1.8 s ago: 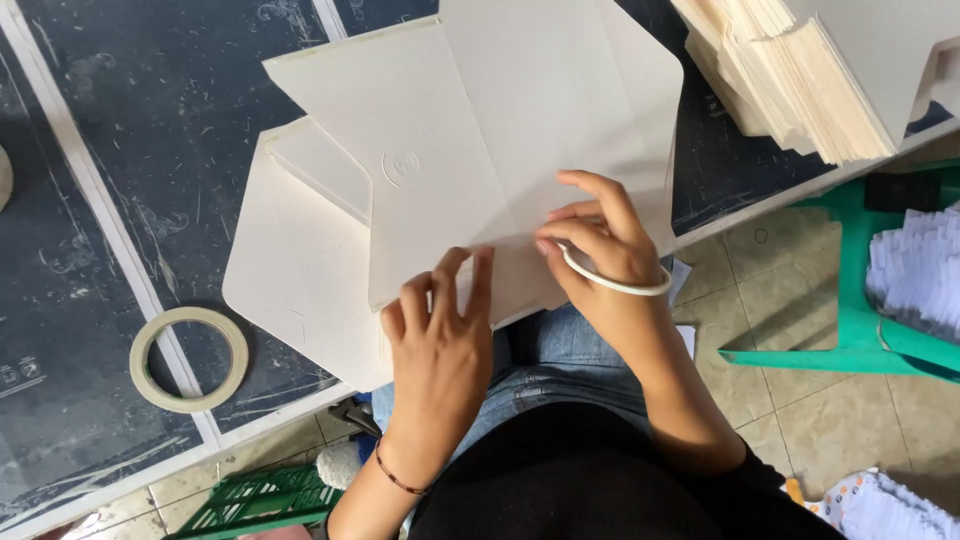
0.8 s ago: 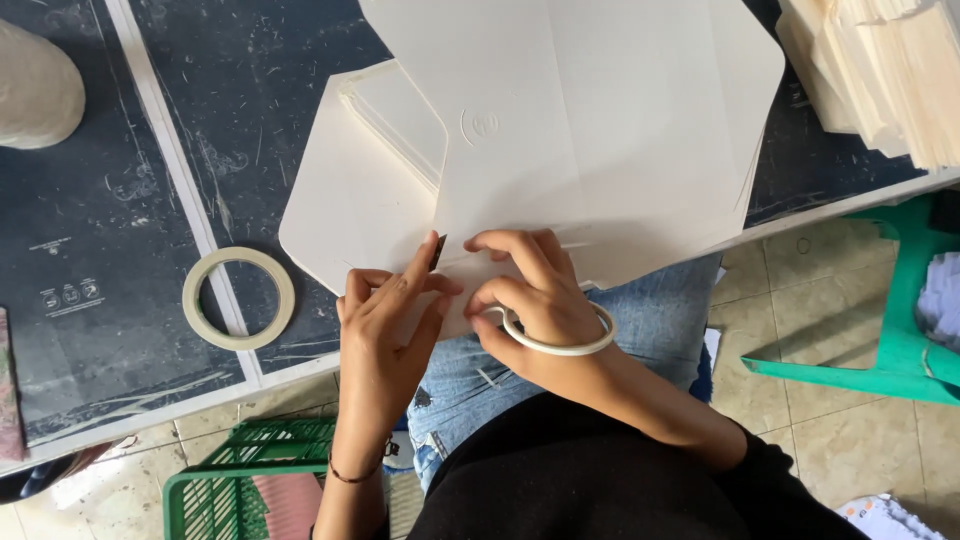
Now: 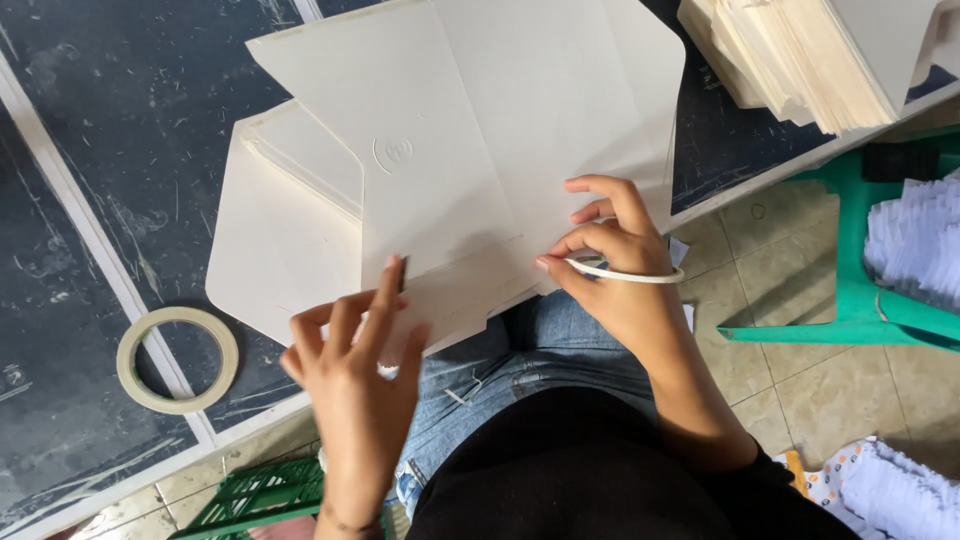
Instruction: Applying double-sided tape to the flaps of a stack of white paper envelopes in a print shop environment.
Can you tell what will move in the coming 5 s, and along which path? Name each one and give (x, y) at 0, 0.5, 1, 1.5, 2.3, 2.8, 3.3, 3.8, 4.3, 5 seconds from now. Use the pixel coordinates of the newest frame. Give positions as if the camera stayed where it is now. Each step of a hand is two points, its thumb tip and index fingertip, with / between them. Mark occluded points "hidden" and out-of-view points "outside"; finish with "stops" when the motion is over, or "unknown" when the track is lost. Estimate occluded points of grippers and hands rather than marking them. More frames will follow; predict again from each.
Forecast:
thin white double-sided tape roll: (627, 270) (618, 265) (592, 324) (495, 367) (628, 289) (626, 259) (622, 329) (510, 358) (640, 282) (621, 269)
small dark cutter blade: (402, 274) (403, 263) (404, 250) (371, 307) (500, 268) (484, 260) (468, 251) (377, 303) (396, 313) (397, 300)
white unfolded envelope: (483, 120) (470, 73) (471, 74) (471, 74) (471, 74) (467, 30) (473, 64) (473, 64) (473, 64) (462, 21)
white unfolded envelope: (502, 218) (507, 198) (505, 203) (505, 203) (505, 203) (500, 169) (499, 187) (499, 187) (499, 187) (475, 155)
white unfolded envelope: hidden hidden hidden (517, 259) (522, 254) (522, 226) (514, 234) (514, 234) (514, 234) (494, 188)
white unfolded envelope: hidden hidden hidden hidden hidden hidden hidden (517, 270) (524, 268) (521, 232)
left hand: (420, 324)/(395, 259) (457, 292)/(492, 246) (384, 309)/(398, 236) (392, 360)/(363, 294) (512, 315)/(496, 248) (461, 292)/(496, 242) (427, 293)/(466, 243) (392, 347)/(366, 287) (409, 352)/(390, 297) (455, 287)/(493, 247)
right hand: (538, 259)/(557, 263) (536, 238)/(542, 240) (503, 303)/(505, 293) (408, 351)/(418, 348) (547, 273)/(569, 274) (547, 230)/(544, 221) (523, 304)/(531, 290) (420, 349)/(423, 344) (551, 264)/(572, 271) (543, 236)/(547, 237)

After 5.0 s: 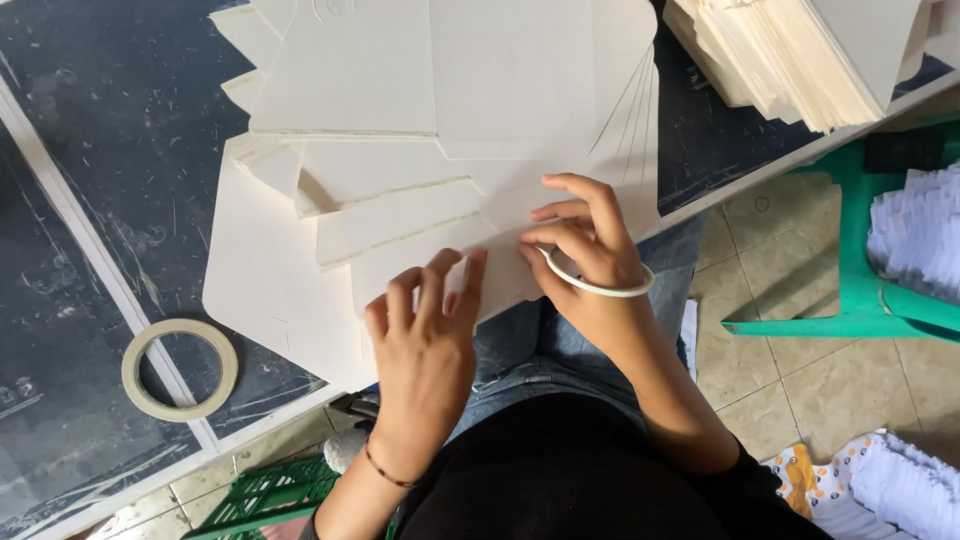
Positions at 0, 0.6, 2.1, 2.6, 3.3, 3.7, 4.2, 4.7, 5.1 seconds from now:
thin white double-sided tape roll: (600, 274) (527, 364) (599, 286) (540, 359) (618, 294) (615, 304) (602, 292) (599, 315) (599, 354)
small dark cutter blade: (385, 307) (384, 296) hidden (387, 285) (386, 326) (500, 280) hidden hidden hidden
white unfolded envelope: (438, 37) (424, 78) (408, 40) (409, 59) (409, 59) (409, 59) (420, 42) (447, 73) (447, 73)
white unfolded envelope: (458, 165) (445, 170) (402, 121) (402, 130) (402, 130) (402, 130) (361, 71) (359, 95) (359, 95)
white unfolded envelope: (477, 197) (463, 196) (427, 146) (426, 150) (426, 150) (426, 150) (381, 91) (384, 112) (384, 112)
white unfolded envelope: (502, 240) (482, 233) (454, 186) (451, 188) (451, 188) (451, 188) (412, 128) (418, 136) (418, 136)
white unfolded envelope: hidden (529, 268) (489, 231) (484, 227) (484, 227) (484, 227) (470, 186) (467, 198) (470, 197)
white unfolded envelope: hidden hidden hidden hidden (510, 278) (510, 278) (505, 251) (500, 260) (507, 266)
left hand: (441, 294)/(476, 255) (381, 341)/(376, 283) (467, 300)/(491, 253) (379, 331)/(378, 272) (394, 359)/(379, 313) (503, 316)/(498, 266) (461, 302)/(490, 256) (442, 318)/(470, 270) (425, 297)/(453, 267)
right hand: (525, 243)/(528, 244) (441, 351)/(442, 347) (522, 246)/(527, 248) (454, 345)/(456, 338) (531, 278)/(549, 282) (528, 280)/(557, 290) (528, 256)/(529, 262) (521, 268)/(522, 270) (512, 321)/(515, 315)

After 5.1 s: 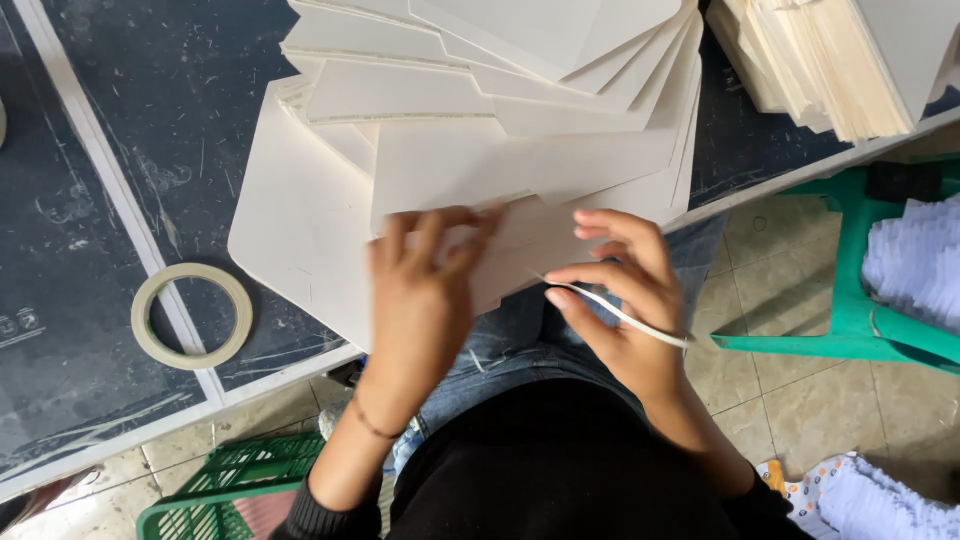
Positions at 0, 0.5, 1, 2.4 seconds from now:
thin white double-sided tape roll: (638, 321) (530, 332) (532, 329) (647, 269)
small dark cutter blade: hidden (410, 268) (413, 273) (440, 269)
white unfolded envelope: (543, 233) (540, 228) (544, 225) (542, 211)
left hand: (459, 256)/(491, 227) (403, 323)/(400, 250) (391, 311)/(407, 255) (433, 311)/(434, 254)
right hand: (550, 284)/(554, 277) (440, 325)/(443, 321) (445, 319)/(454, 315) (558, 250)/(581, 254)

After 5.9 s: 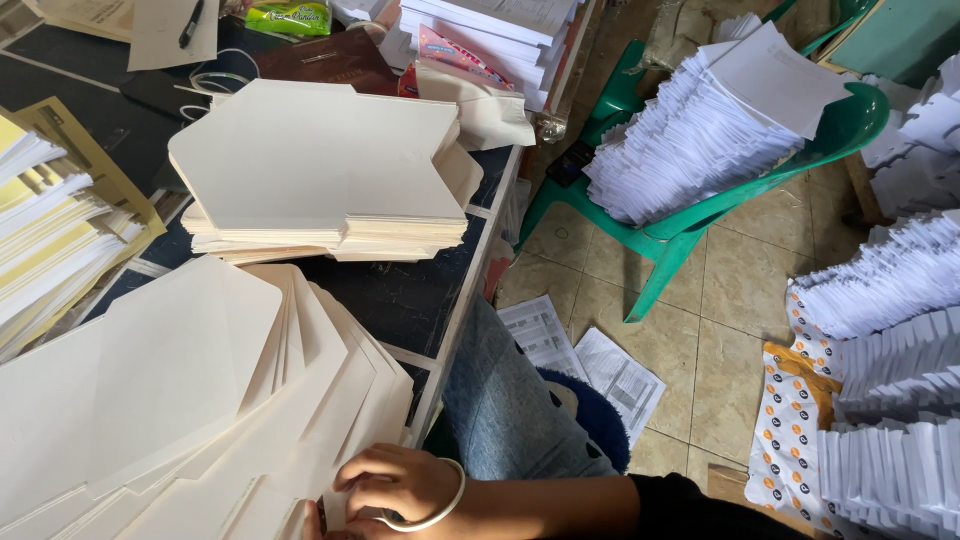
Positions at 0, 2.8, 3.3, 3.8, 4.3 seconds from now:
right hand: (340, 526)/(353, 515) (341, 524)/(355, 511) (346, 517)/(359, 511) (348, 512)/(347, 512) (338, 518)/(332, 514)

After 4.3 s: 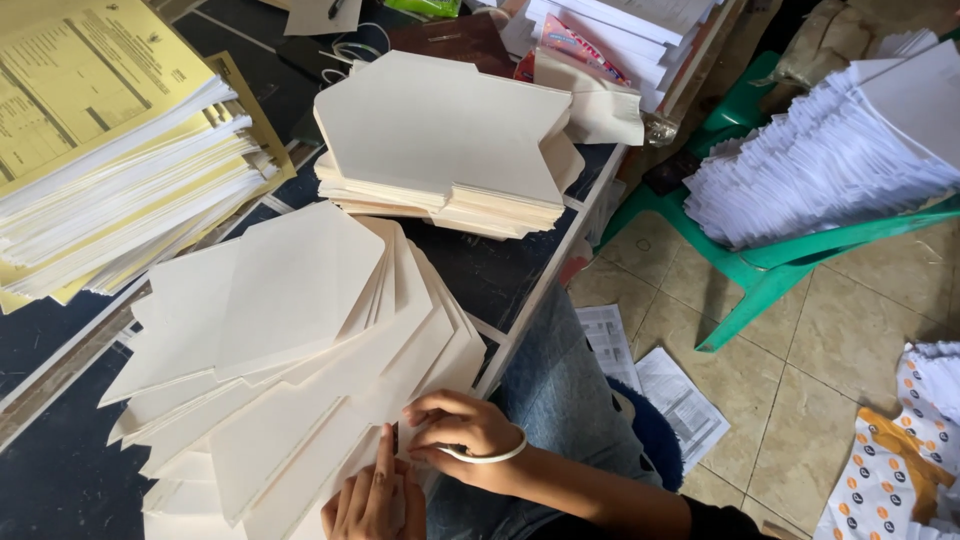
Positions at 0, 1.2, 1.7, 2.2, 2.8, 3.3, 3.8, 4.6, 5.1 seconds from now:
thin white double-sided tape roll: (483, 445) (492, 440) (491, 435) (491, 433) (489, 435) (485, 438) (488, 458) (437, 455) (413, 446)
small dark cutter blade: (394, 438) hidden hidden (388, 433) (396, 437) (396, 438) outside outside outside
right hand: (411, 449)/(408, 443) (418, 446)/(415, 442) (419, 447)/(410, 425) (419, 443)/(419, 436) (415, 444)/(413, 436) (412, 445)/(413, 434) (410, 480)/(424, 470) (372, 463)/(362, 439) (343, 452)/(342, 429)

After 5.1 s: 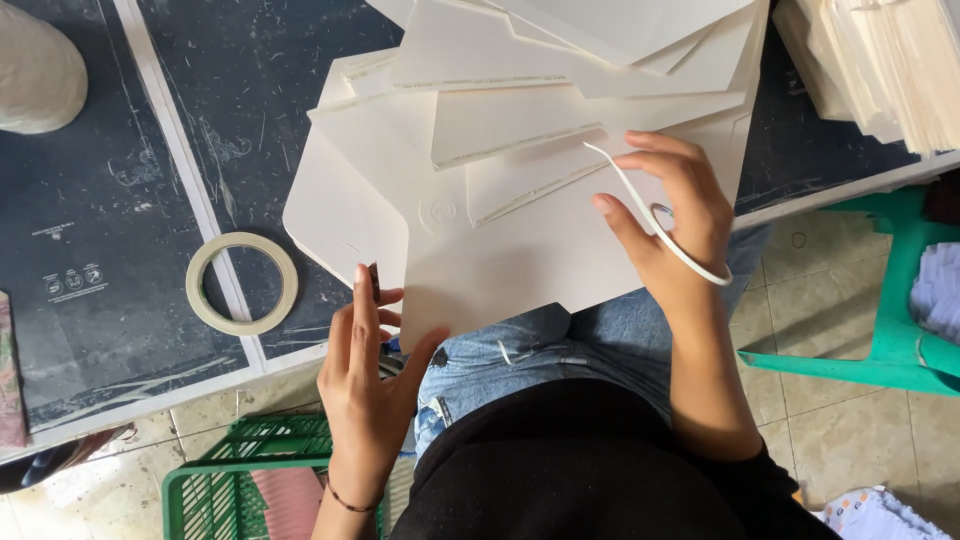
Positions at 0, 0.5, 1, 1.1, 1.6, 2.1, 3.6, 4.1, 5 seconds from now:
thin white double-sided tape roll: (689, 246) (651, 316) (585, 329) (583, 327) (700, 300) (704, 294) (555, 331) (688, 269) (668, 270)
small dark cutter blade: (374, 283) (387, 229) (434, 249) (433, 249) (435, 242) (540, 236) (436, 253) (439, 257) hidden
white unfolded envelope: (547, 247) (593, 213) (593, 213) (593, 213) (593, 213) (593, 213) (584, 195) (584, 196) (575, 143)
left hand: (439, 326)/(361, 274) (428, 265)/(368, 222) (451, 293)/(427, 234) (451, 294)/(428, 233) (467, 300)/(429, 227) (547, 281)/(545, 220) (449, 303)/(432, 236) (445, 304)/(437, 241) (535, 257)/(569, 210)
right hand: (600, 189)/(622, 165) (553, 281)/(559, 279) (487, 303)/(501, 306) (482, 304)/(499, 307) (605, 260)/(627, 263) (612, 253)/(640, 263) (460, 301)/(470, 299) (598, 243)/(616, 250) (596, 220)/(598, 218)

